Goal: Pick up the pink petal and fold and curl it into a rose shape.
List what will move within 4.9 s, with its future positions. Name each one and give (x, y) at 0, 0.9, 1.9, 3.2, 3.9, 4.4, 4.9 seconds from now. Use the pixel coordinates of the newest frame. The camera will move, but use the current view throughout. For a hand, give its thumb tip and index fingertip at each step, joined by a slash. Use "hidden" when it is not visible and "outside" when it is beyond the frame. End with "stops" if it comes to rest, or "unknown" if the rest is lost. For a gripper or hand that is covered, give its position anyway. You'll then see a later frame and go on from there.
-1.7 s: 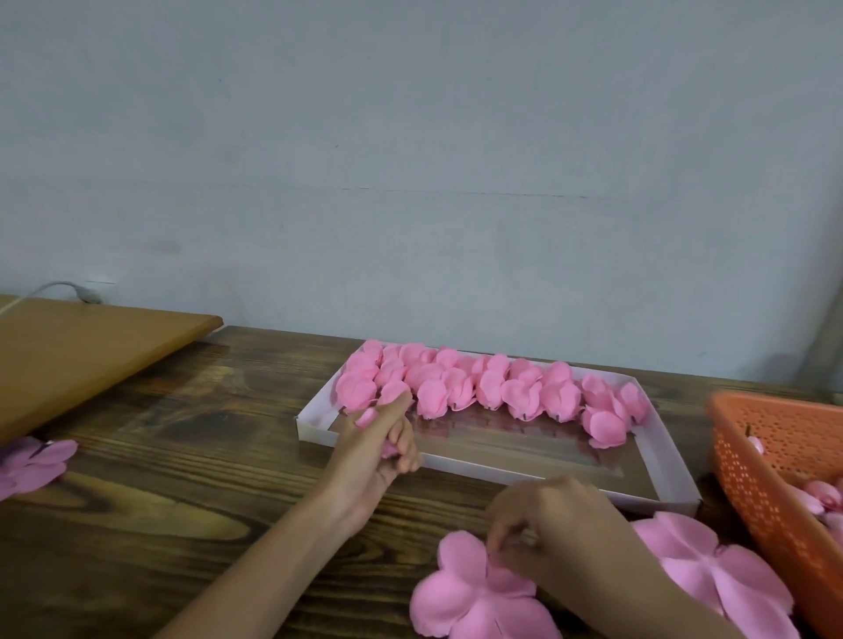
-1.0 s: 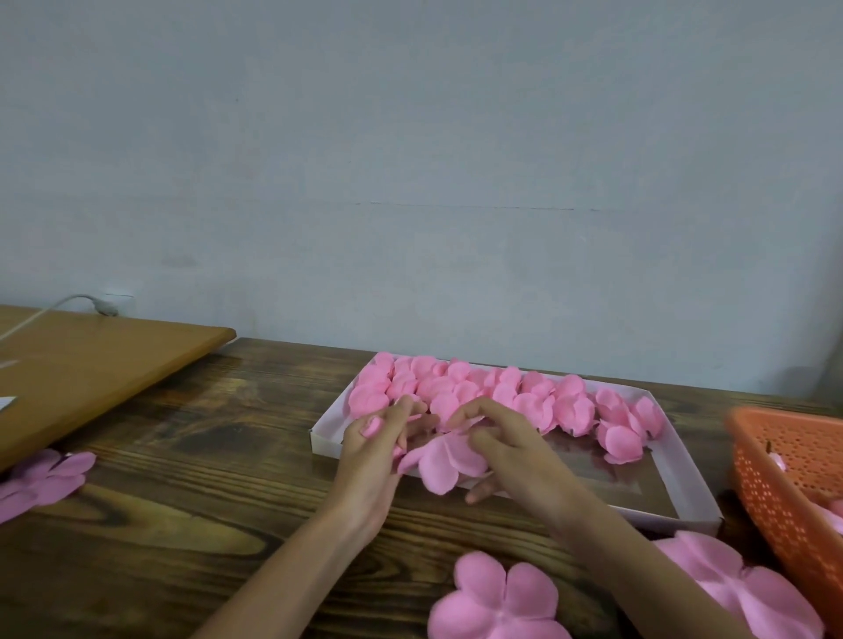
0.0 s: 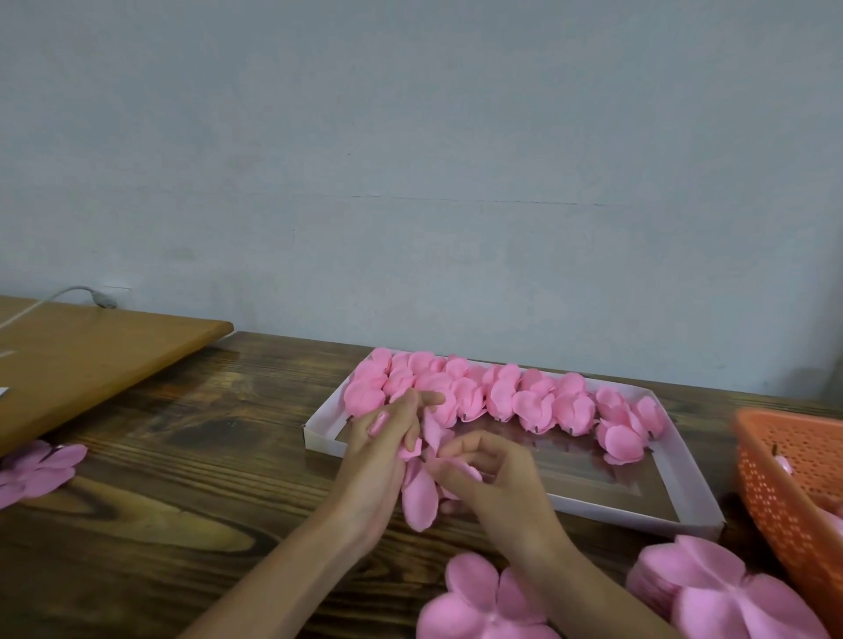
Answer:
pink foam rose: (391, 433) (381, 427) (390, 432) (417, 452) (419, 449) (417, 456) (438, 435)
pink five-lobed petal sheet: (429, 472) (445, 459) (438, 476) (451, 475) (434, 474) (436, 473) (437, 461)
left hand: (415, 385)/(433, 433) (413, 389)/(421, 423) (418, 392)/(403, 452) (451, 423)/(454, 481) (431, 404)/(448, 422) (405, 399)/(437, 397) (439, 430)/(434, 400)
right hand: (429, 467)/(436, 468) (460, 447)/(438, 458) (443, 457)/(435, 486) (454, 449)/(459, 452) (445, 434)/(413, 460) (407, 486)/(397, 451) (425, 455)/(421, 420)

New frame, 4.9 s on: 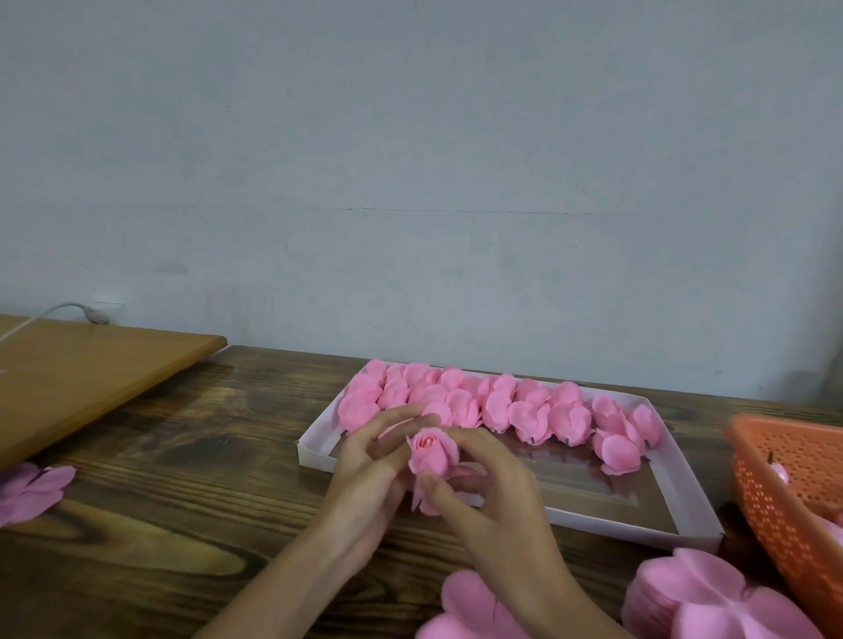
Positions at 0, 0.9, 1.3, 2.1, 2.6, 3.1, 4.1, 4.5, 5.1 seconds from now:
pink foam rose: (432, 451) (435, 454) (435, 454) (474, 419) (458, 438) (447, 446) (388, 479) (385, 478) (400, 473)
pink five-lobed petal sheet: (432, 477) (437, 483) (441, 482) (452, 454) (444, 468) (450, 485) (404, 514) (395, 506) (397, 496)
left hand: (433, 445)/(428, 414) (427, 440)/(420, 420) (438, 452)/(425, 422) (436, 456)/(431, 424) (423, 426)/(428, 426) (388, 390)/(422, 423) (393, 416)/(415, 458) (381, 417)/(404, 459) (376, 409)/(422, 446)
right hand: (420, 472)/(415, 436) (426, 475)/(435, 448) (425, 478)/(434, 452) (456, 437)/(465, 415) (445, 456)/(447, 432) (432, 466)/(445, 448) (396, 560)/(404, 535) (399, 529)/(398, 536) (399, 515)/(394, 509)

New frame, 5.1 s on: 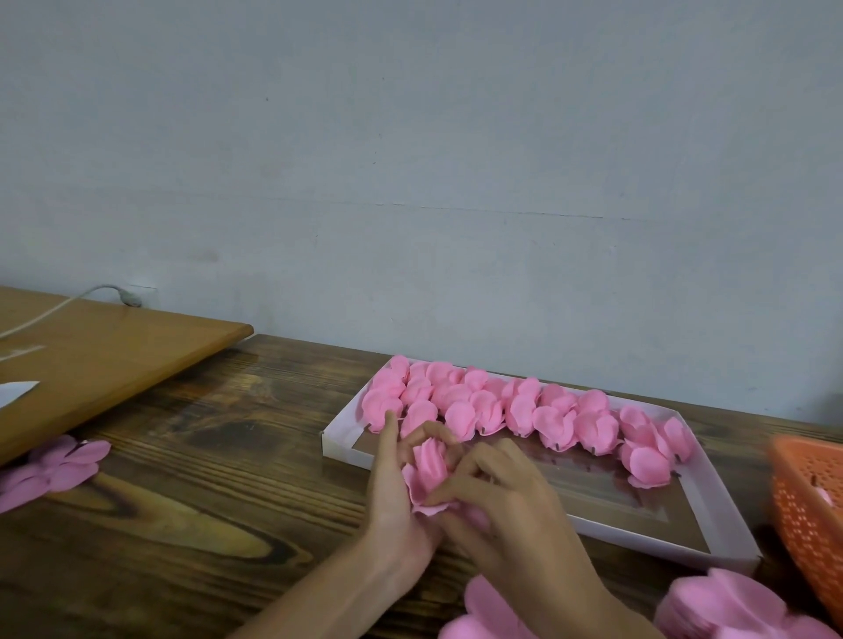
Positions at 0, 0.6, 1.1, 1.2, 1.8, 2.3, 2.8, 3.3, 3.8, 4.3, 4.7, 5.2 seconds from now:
pink foam rose: (428, 470) (431, 474) (442, 484) (434, 483) (399, 459) (412, 466) (413, 469) (415, 469) (413, 483) (432, 491) (434, 491) (452, 497)
pink five-lobed petal sheet: (424, 493) (428, 493) (445, 497) (436, 494) (413, 479) (415, 484) (414, 483) (417, 482) (415, 496) (435, 511) (434, 504) (448, 510)
left hand: (405, 405)/(450, 445) (405, 412)/(438, 462) (450, 416)/(474, 464) (434, 410)/(450, 472) (372, 387)/(418, 423) (386, 393)/(427, 441) (384, 394)/(425, 441) (393, 392)/(430, 445) (405, 402)/(428, 455) (418, 414)/(455, 462) (431, 406)/(467, 456) (456, 413)/(507, 457)
right hand: (427, 512)/(422, 506) (437, 507)/(445, 516) (452, 492)/(461, 475) (432, 519)/(467, 453) (423, 519)/(442, 512) (417, 523)/(424, 514) (424, 523)/(427, 519) (431, 504)/(427, 505) (435, 536)/(422, 499) (437, 544)/(426, 530) (432, 523)/(444, 518) (449, 515)/(465, 499)

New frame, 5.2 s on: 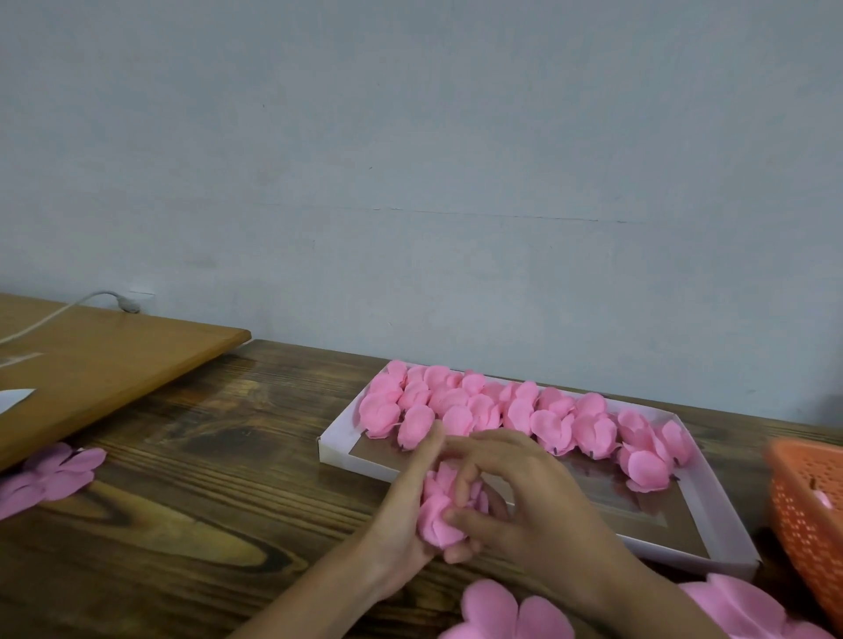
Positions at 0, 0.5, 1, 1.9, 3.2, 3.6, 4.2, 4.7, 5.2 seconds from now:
pink foam rose: (448, 503) (462, 496) (450, 479) (445, 473) (428, 476) (447, 471) (473, 445) (467, 444) (479, 443)
pink five-lobed petal sheet: (444, 516) (462, 503) (450, 487) (445, 479) (434, 494) (453, 487) (476, 458) (469, 452) (484, 458)
left hand: (451, 418)/(504, 462) (492, 558)/(496, 460) (504, 509)/(478, 424) (511, 501)/(487, 456) (482, 442)/(447, 461) (496, 471)/(481, 447) (533, 437)/(509, 437) (525, 427)/(503, 427) (536, 437)/(512, 427)
right hand: (446, 522)/(461, 505) (465, 522)/(465, 490) (461, 506)/(468, 489) (474, 447)/(465, 433) (424, 498)/(431, 495) (435, 456)/(426, 500) (481, 457)/(477, 473) (470, 461)/(457, 470) (489, 449)/(467, 463)

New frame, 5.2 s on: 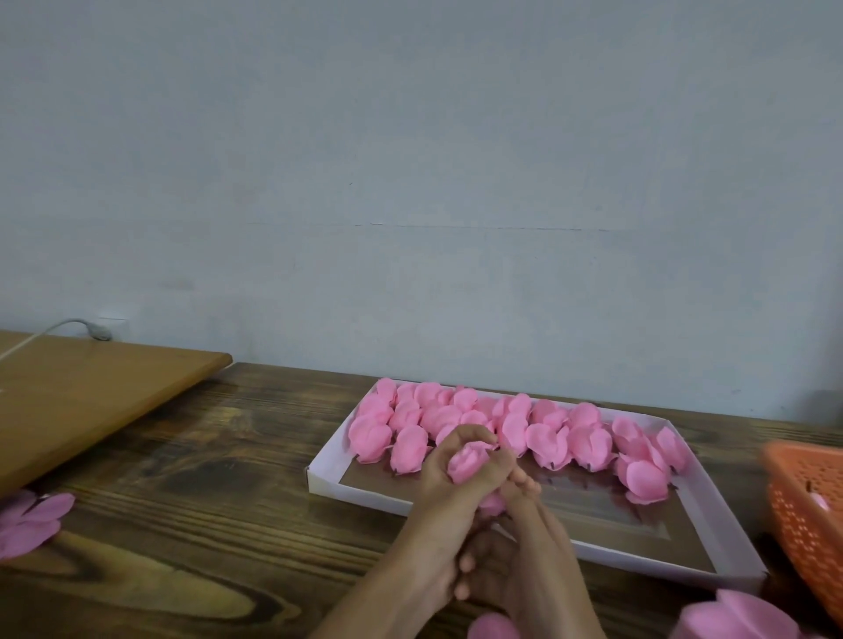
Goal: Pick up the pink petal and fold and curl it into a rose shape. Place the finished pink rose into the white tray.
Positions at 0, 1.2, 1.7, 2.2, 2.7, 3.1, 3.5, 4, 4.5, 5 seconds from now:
pink foam rose: (474, 468) (463, 476) (416, 431) (395, 443) (374, 455) (358, 465) stops
pink five-lobed petal sheet: (481, 484) (463, 478) (416, 434) (393, 447) (370, 461) (351, 473) stops
pink five-lobed petal sheet: (493, 627) (493, 627) (493, 627) (493, 627) (493, 627) (493, 627) (486, 533) (483, 484) (481, 459) (486, 485)
small pink rosebud core: hidden hidden hidden hidden hidden hidden hidden hidden (628, 345) (543, 482)
left hand: (534, 461)/(508, 449) (477, 480)/(498, 473) (432, 446)/(421, 419) unknown
right hand: (485, 473)/(463, 488) (464, 501)/(452, 469) (586, 362)/(602, 340) unknown

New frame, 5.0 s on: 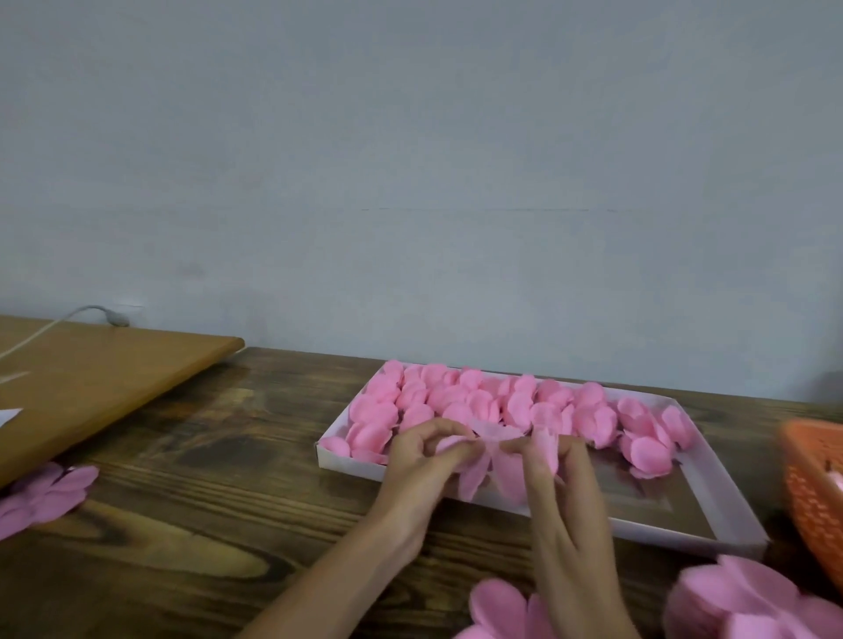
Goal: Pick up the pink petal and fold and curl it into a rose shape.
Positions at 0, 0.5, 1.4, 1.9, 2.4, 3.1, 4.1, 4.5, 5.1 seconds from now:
pink five-lobed petal sheet: (490, 455) (490, 452) (490, 441) (495, 444) (498, 443) (486, 463) (491, 485) (491, 486) (495, 474)
small pink rosebud core: (545, 449) (546, 459) (533, 462) (531, 464) (526, 465) (509, 475) (513, 460) (520, 459) (514, 450)
left hand: (483, 442)/(481, 443) (480, 440)/(486, 437) (502, 454)/(476, 408) (506, 454)/(486, 407) (506, 442)/(495, 401) (497, 443)/(505, 433) (516, 458)/(532, 454) (499, 484)/(518, 446) (503, 465)/(520, 434)
right hand: (535, 449)/(510, 454) (524, 463)/(524, 439) (512, 470)/(524, 451) (509, 472)/(523, 458) (503, 469)/(517, 454) (487, 491)/(521, 466) (494, 481)/(525, 441) (504, 475)/(523, 441) (508, 470)/(525, 456)

